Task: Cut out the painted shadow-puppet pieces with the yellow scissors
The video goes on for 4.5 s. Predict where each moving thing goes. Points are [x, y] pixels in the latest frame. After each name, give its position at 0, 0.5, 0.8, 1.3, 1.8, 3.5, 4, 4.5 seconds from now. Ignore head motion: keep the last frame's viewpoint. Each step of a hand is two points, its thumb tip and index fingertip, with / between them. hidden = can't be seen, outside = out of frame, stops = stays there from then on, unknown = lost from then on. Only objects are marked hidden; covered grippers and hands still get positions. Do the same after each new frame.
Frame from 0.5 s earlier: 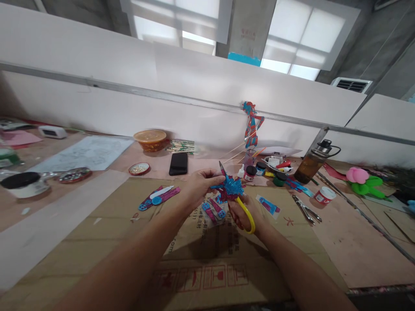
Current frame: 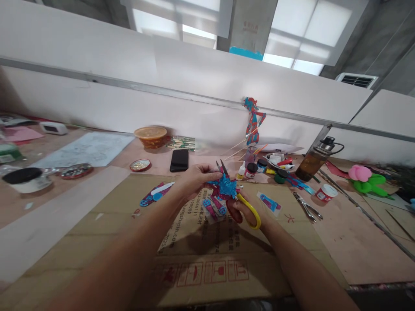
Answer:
yellow-handled scissors: [236, 194] [235, 194] [235, 193] [235, 193] [235, 194] hidden [252, 182] [252, 182]
left hand: [229, 177]/[216, 177] [227, 177]/[213, 173] [230, 177]/[215, 175] [232, 175]/[215, 176] [232, 175]/[220, 176] [229, 178]/[221, 177] [238, 197]/[229, 190] [233, 181]/[221, 176]

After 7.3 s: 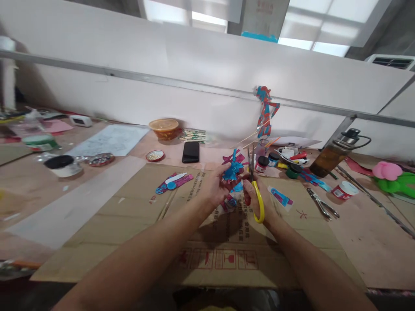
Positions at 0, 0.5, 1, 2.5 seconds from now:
left hand: [232, 165]/[232, 164] [237, 166]/[238, 163] stops

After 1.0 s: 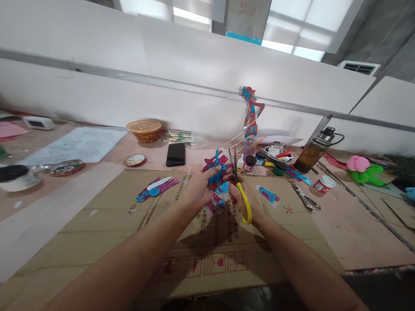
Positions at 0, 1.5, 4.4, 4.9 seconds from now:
blue and magenta ornate puppet piece: [217, 168] [216, 169] [208, 154] [207, 157]
left hand: [225, 169]/[221, 165] [227, 168]/[221, 166] [215, 160]/[202, 159] [216, 162]/[208, 164]

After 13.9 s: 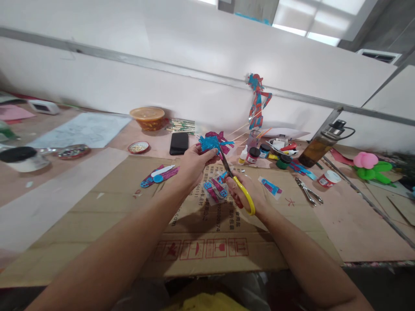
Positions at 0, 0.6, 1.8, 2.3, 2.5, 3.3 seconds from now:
blue and magenta ornate puppet piece: [214, 143] [216, 144] [218, 145] [221, 147] stops
left hand: [225, 152]/[213, 150] [226, 153]/[215, 151] [228, 155]/[217, 152] [230, 157]/[220, 153] [230, 156]/[220, 154] [228, 154]/[217, 152]

